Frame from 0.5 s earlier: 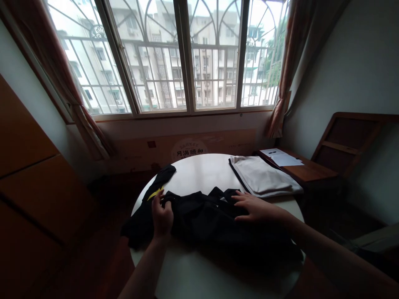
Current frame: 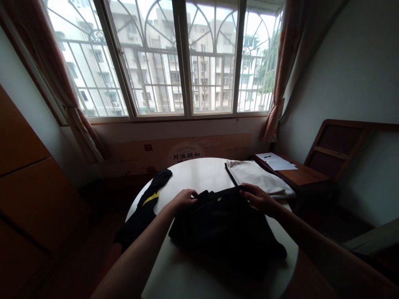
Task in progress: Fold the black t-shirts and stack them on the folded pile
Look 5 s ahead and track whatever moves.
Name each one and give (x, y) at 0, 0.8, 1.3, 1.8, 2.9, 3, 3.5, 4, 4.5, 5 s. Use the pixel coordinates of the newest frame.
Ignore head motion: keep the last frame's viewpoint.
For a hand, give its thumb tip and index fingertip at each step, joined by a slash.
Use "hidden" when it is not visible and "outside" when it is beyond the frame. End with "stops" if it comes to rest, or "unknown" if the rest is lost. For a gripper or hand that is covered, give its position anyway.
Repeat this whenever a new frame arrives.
black Nike t-shirt: (224, 228) (221, 201) (222, 153) (214, 201) (212, 213) (212, 213) (208, 226) (208, 226) (207, 229) (205, 233)
left hand: (195, 200)/(197, 196) (168, 157)/(170, 156) unknown
right hand: (240, 192)/(236, 192) (281, 180)/(270, 180) unknown

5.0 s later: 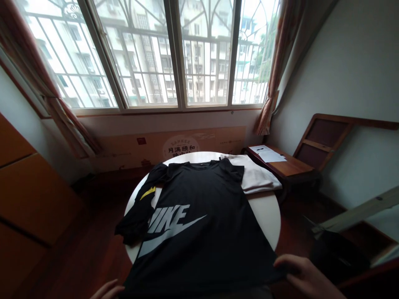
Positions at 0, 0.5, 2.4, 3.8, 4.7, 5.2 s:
black Nike t-shirt: (201, 223) (205, 207) hidden (204, 199) (193, 192) (196, 202)
right hand: (286, 277)/(273, 269) (254, 179)/(250, 175) (233, 165)/(232, 156) (235, 176)/(230, 168) (239, 168)/(234, 162) (205, 163)/(204, 158)

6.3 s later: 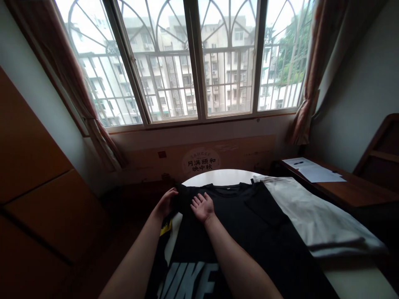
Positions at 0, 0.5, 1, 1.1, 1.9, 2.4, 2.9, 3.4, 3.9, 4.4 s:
black Nike t-shirt: (237, 237) (238, 238) (238, 234) (214, 236) (218, 237) (235, 263) (235, 263) (235, 263) (240, 282) (248, 291)
left hand: (181, 194)/(181, 192) (191, 202)/(196, 197) (205, 189)/(205, 187) (205, 192)/(205, 189) (207, 205)/(200, 197) (207, 204)/(200, 195) unknown
right hand: (204, 193)/(197, 192) (207, 192)/(199, 192) (218, 190)/(210, 186) (227, 188)/(223, 184) (239, 176)/(237, 173) (323, 150)/(313, 132) outside unknown

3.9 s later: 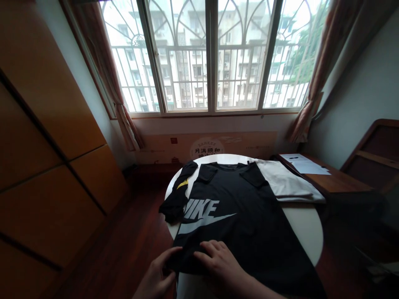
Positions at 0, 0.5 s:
left hand: (175, 272)/(182, 250) (180, 264)/(186, 257)
right hand: (203, 280)/(194, 257) outside/(200, 262)

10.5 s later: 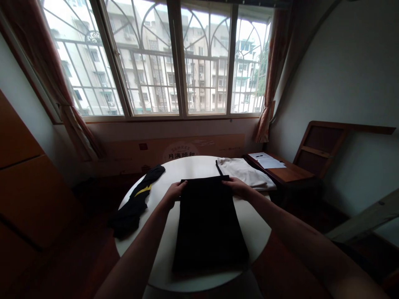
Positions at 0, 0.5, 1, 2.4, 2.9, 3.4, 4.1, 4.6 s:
black Nike t-shirt: (209, 223) (208, 221) (206, 222) (206, 221) (206, 227) (216, 204) (240, 144) (239, 169)
left hand: (190, 181)/(189, 188) (189, 184)/(189, 180) (198, 201)/(195, 192) (166, 263)/(187, 246) (174, 258)/(180, 257) (188, 184)/(188, 183) (228, 140)/(229, 139) (233, 185)/(237, 185)
right hand: (221, 183)/(220, 184) (218, 185)/(214, 176) (207, 201)/(211, 191) (240, 255)/(218, 237) (243, 251)/(237, 248) (258, 183)/(251, 181) (260, 141)/(259, 142) (268, 177)/(260, 175)

